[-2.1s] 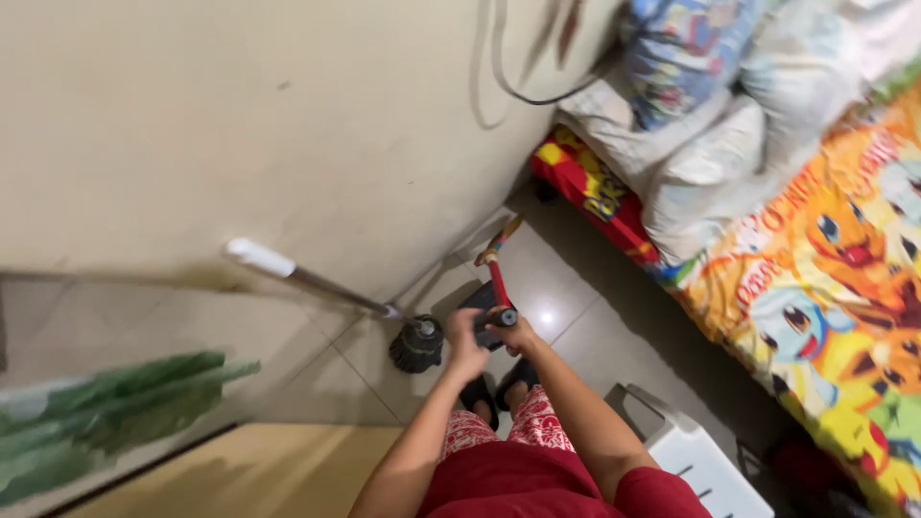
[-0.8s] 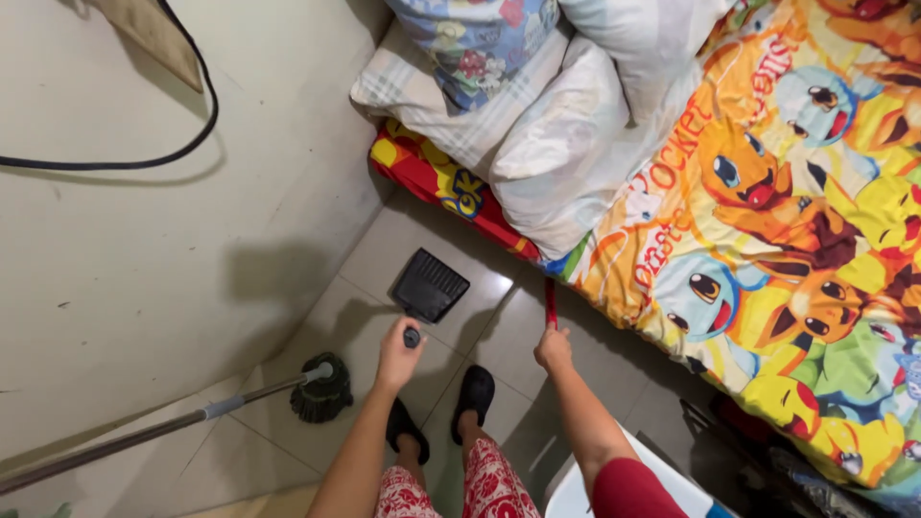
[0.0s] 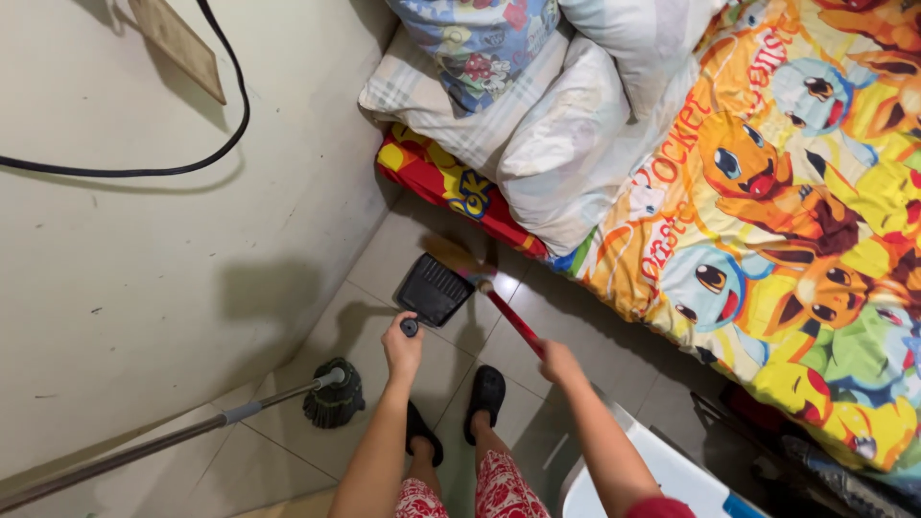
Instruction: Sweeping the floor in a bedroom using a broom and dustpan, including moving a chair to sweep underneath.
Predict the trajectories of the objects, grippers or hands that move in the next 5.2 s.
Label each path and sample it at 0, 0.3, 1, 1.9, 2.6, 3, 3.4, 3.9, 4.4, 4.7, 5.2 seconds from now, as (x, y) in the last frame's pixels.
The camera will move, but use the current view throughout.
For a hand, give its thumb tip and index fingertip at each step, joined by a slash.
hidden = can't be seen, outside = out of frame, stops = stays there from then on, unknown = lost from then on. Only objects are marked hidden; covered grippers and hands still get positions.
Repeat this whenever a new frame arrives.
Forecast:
red-handled broom: (498, 301) (595, 351) (506, 317) (412, 268) (395, 237) (395, 281) (396, 281) (339, 302) (459, 315) (520, 286) (509, 358)
black long-handled dustpan: (433, 294) (433, 298) (418, 310) (339, 343) (326, 347) (322, 353) (325, 352) (339, 354) (348, 357) (379, 352) (410, 345)
left hand: (418, 325)/(414, 313) (418, 329)/(414, 314) (390, 356)/(383, 340) (317, 387)/(303, 380) (309, 394)/(295, 389) (322, 390)/(309, 388) (331, 389)/(317, 387) (345, 411)/(330, 410) (355, 411)/(342, 408) (370, 402)/(359, 391) (394, 385)/(387, 373)
right hand: (546, 363)/(533, 338) (577, 402)/(596, 378) (527, 396)/(531, 363) (425, 315)/(424, 303) (408, 322)/(415, 288) (443, 339)/(434, 315) (415, 327)/(419, 311) (383, 334)/(384, 325) (505, 348)/(499, 334) (514, 334)/(527, 312) (540, 442)/(539, 407)

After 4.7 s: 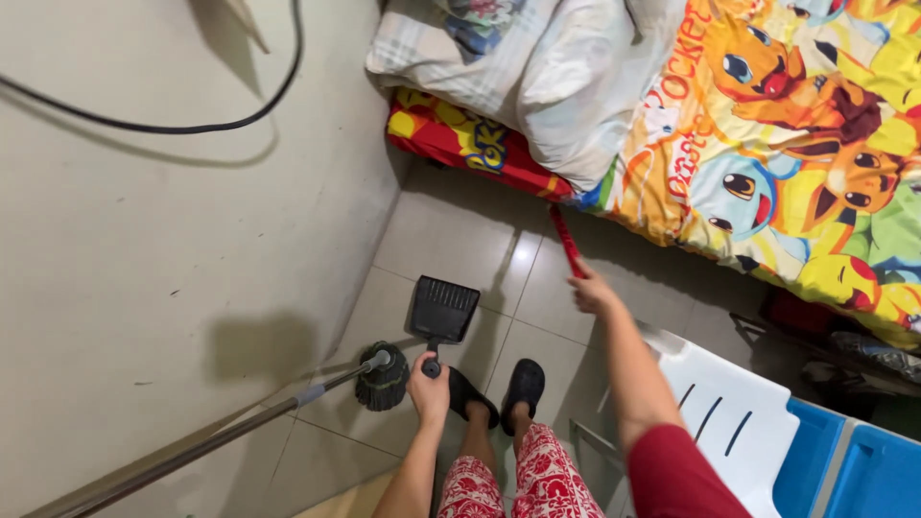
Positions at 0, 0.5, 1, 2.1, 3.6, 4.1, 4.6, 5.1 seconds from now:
red-handled broom: (563, 230) (565, 301) (650, 286) (574, 294) (620, 309) (620, 337) (623, 297) (735, 314)
black long-handled dustpan: (442, 312) (470, 300) (527, 280) (533, 273) (577, 246) (575, 240) (577, 239) (637, 235)
left hand: (442, 360)/(430, 352) (462, 341)/(453, 331) (507, 327)/(500, 314) (509, 316)/(499, 305) (536, 248)/(539, 235) (539, 258)/(542, 246) (541, 252)/(542, 240) (597, 234)/(596, 222)
right hand: (566, 278)/(573, 255) (612, 374)/(604, 343) (640, 300)/(635, 313) (603, 355)/(594, 324) (583, 352)/(594, 340) (569, 375)/(588, 369) (600, 367)/(613, 351) (704, 313)/(717, 320)

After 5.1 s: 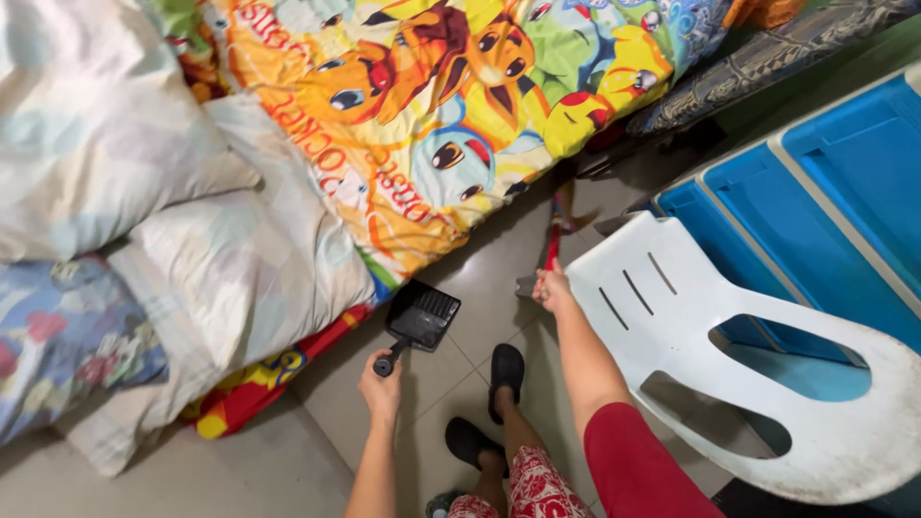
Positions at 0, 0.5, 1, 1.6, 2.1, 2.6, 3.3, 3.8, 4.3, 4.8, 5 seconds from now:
red-handled broom: (554, 242) (580, 219) (503, 258) (511, 259) (431, 345) (403, 342) (326, 362) (346, 372) (329, 378) (326, 371) (343, 379)
black long-handled dustpan: (420, 318) (444, 279) (446, 276) (388, 325) (360, 348) (312, 411) (290, 444) (287, 465) (287, 479) (290, 485) (293, 492)
left hand: (396, 359)/(386, 351) (416, 320)/(407, 311) (416, 313)/(408, 305) (355, 381)/(344, 374) (334, 403)/(323, 394) (290, 480)/(279, 477) outside outside outside outside outside
right hand: (537, 270)/(553, 255) (577, 263)/(586, 244) (519, 313)/(510, 286) (505, 299)/(511, 271) (479, 412)/(469, 382) (411, 387)/(406, 365) (370, 393)/(345, 375) (399, 404)/(380, 392) (383, 397)/(359, 389) (377, 394)/(354, 386) (406, 410)/(387, 396)

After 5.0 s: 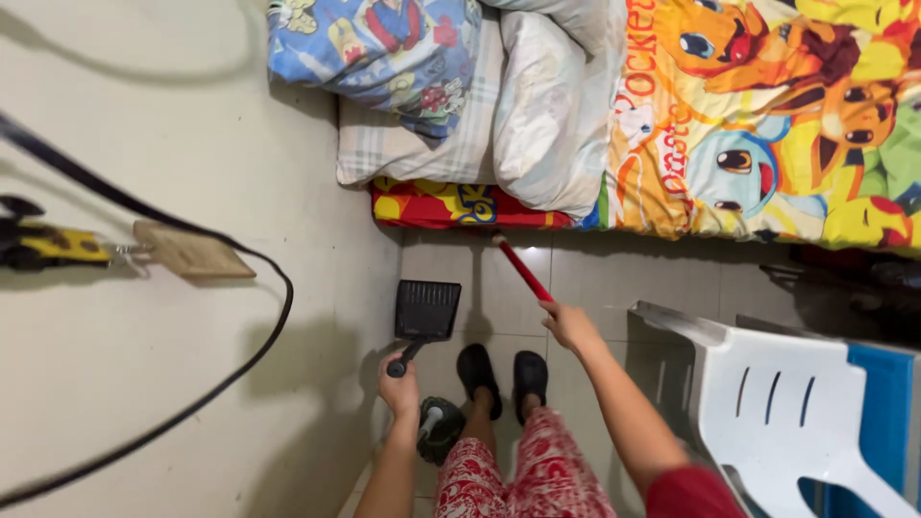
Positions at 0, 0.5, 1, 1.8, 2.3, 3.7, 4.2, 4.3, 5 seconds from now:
red-handled broom: (518, 263) (491, 315) (610, 311) (455, 306) (473, 349) (400, 283) (428, 293) (419, 280) (477, 297)
black long-handled dustpan: (426, 312) (435, 326) (425, 332) (400, 362) (391, 379) (378, 383) (385, 377) (389, 378) (409, 377)
left hand: (409, 358)/(398, 352) (418, 355)/(407, 347) (407, 384)/(396, 374) (400, 430)/(385, 422) (398, 432)/(384, 425) (400, 444)/(384, 436) (396, 435)/(382, 428) (395, 435)/(384, 428) (393, 445)/(381, 439)
right hand: (551, 328)/(540, 304) (512, 355)/(508, 335) (612, 369)/(615, 347) (479, 367)/(477, 335) (527, 421)/(518, 394) (409, 371)/(422, 337) (474, 375)/(473, 341) (459, 358)/(457, 324) (492, 345)/(489, 333)

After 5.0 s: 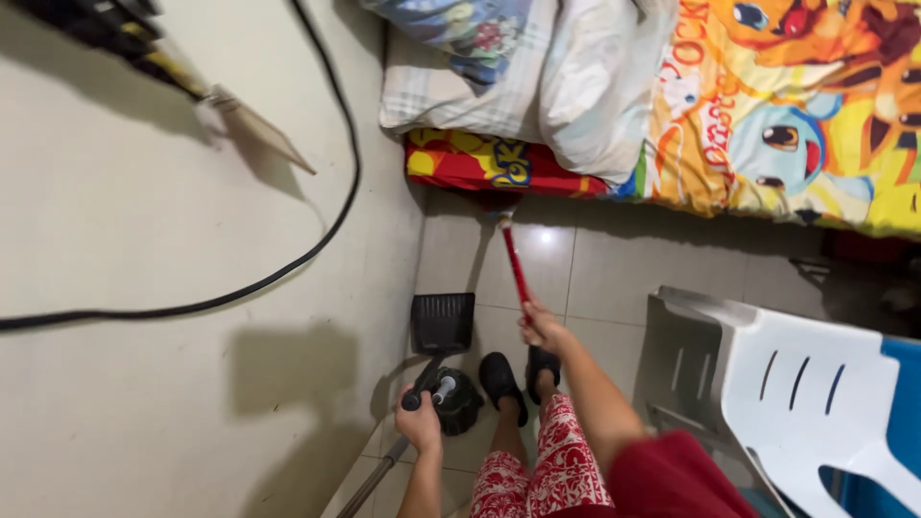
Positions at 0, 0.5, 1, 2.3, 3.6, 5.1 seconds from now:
red-handled broom: (512, 253) (537, 307) (506, 332) (524, 259) (538, 322) (488, 341)
black long-handled dustpan: (442, 324) (452, 325) (453, 325) (453, 328) (435, 333) (426, 340)
left hand: (423, 387)/(411, 381) (429, 378)/(419, 369) (430, 374)/(420, 365) (432, 383)/(423, 373) (434, 379)/(424, 373) (428, 374)/(412, 365)
right hand: (525, 301)/(521, 290) (583, 376)/(577, 361) (512, 399)/(519, 370) (539, 324)/(530, 292) (591, 396)/(585, 364) (531, 391)/(516, 371)

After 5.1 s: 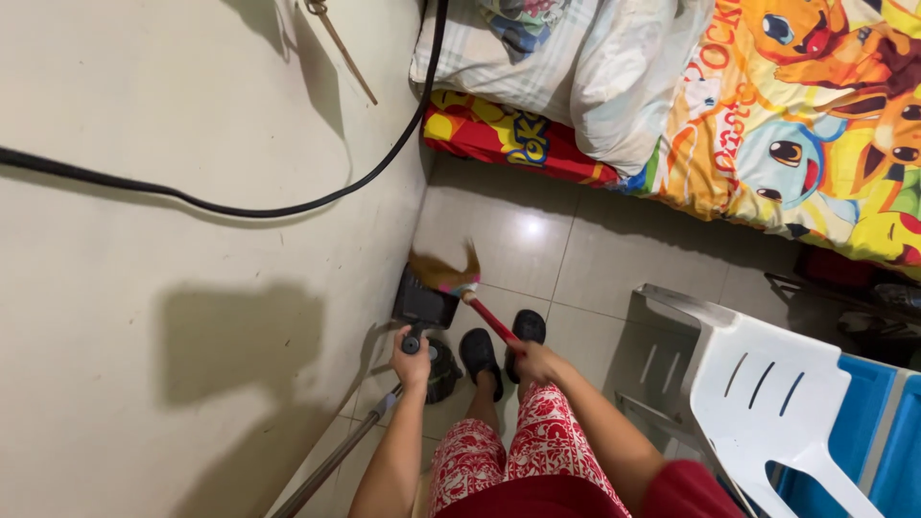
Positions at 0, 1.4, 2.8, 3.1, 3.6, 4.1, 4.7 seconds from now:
red-handled broom: (484, 311) (547, 320) (689, 370) (666, 385) (689, 454) outside outside
black long-handled dustpan: (424, 301) (475, 285) (700, 350) (704, 403) (657, 464) outside outside
white plastic chair: (766, 410) (766, 410) (766, 410) (766, 410) (766, 410) (764, 424) (714, 358)
left hand: (422, 334)/(408, 324) (453, 317)/(450, 306) (672, 389)/(676, 372) (729, 478)/(724, 434) outside outside (718, 415)/(743, 428)
right hand: (520, 363)/(507, 342) (580, 409)/(572, 371) (660, 434)/(657, 413) (611, 429)/(616, 416) (623, 493)/(633, 480) outside outside

